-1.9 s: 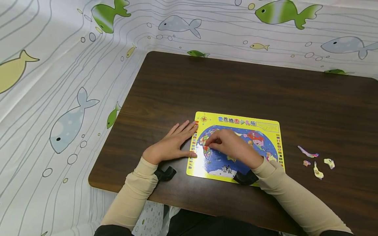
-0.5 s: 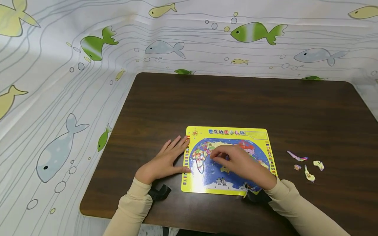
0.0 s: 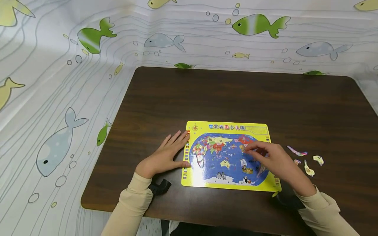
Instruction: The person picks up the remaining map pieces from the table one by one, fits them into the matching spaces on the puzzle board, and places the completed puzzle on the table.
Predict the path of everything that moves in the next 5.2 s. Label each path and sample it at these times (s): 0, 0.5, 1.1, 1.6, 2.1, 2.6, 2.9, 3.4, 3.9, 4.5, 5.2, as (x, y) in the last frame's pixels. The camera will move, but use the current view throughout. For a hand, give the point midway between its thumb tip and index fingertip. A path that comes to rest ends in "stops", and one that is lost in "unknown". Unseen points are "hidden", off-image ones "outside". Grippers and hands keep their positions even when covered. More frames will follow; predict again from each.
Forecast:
long purple map piece: (297, 152) (297, 152) (297, 152) (296, 152) (295, 154) (297, 156) (298, 156) (300, 158) (303, 159) (292, 157) (272, 158)
right hand: (245, 154) (287, 151) (315, 152) (307, 149) (299, 146) (299, 147) (298, 147) (297, 146) (298, 145) (289, 145) (270, 145)

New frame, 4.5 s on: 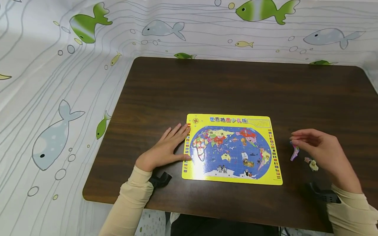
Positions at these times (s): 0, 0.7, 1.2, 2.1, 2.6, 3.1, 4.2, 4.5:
long purple map piece: (295, 152) (275, 152) (264, 157) (265, 157) (264, 158) stops
right hand: (292, 139) (272, 140) (264, 144) (267, 146) (265, 149) (264, 150) (275, 150) (289, 148)

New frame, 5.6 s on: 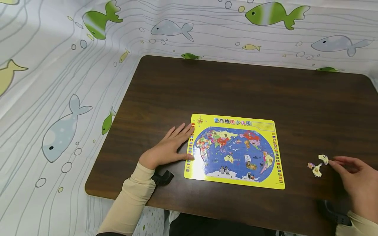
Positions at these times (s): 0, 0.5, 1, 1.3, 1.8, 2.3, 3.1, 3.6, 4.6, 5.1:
pale yellow Australia map piece: (324, 159) (318, 155) (312, 157) (312, 156) (311, 156) (311, 157) (311, 157) (304, 154) (279, 154) (272, 157)
right hand: (338, 162) (323, 157) (316, 154) (317, 155) (315, 157) (315, 157) (317, 157) (309, 154) (283, 154) (275, 155)

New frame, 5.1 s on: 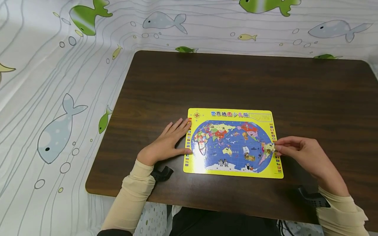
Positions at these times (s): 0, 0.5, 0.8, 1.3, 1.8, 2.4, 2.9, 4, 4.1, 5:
pale yellow Australia map piece: (270, 148) (248, 150) (245, 149) (239, 150) (232, 151) (228, 150) stops
right hand: (273, 147) (252, 149) (248, 148) (242, 149) (235, 151) (231, 149) (228, 151) (249, 152) (256, 151) (312, 148)

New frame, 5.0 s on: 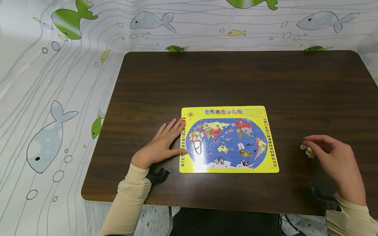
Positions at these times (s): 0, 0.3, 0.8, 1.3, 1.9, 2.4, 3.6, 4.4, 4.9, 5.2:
small pink map piece: (303, 147) (303, 147) (303, 147) (304, 145) (303, 144) (298, 141) (262, 139) (260, 138) stops
right hand: (305, 141) (310, 145) (308, 146) (307, 144) (306, 144) (301, 143) (264, 139) (261, 138) stops

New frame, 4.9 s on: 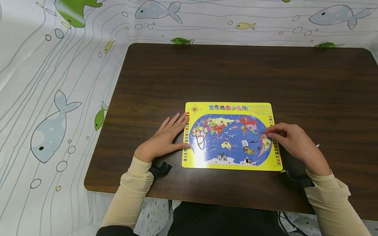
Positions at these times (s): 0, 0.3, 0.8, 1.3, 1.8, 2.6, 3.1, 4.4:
tapered yellow map piece: (314, 153) (314, 153) (314, 153) (314, 153) (314, 153) (314, 153) (314, 153) (309, 145)
right hand: (265, 135) (264, 136) (263, 137) (263, 135) (263, 135) (318, 134) (326, 142) (324, 147)

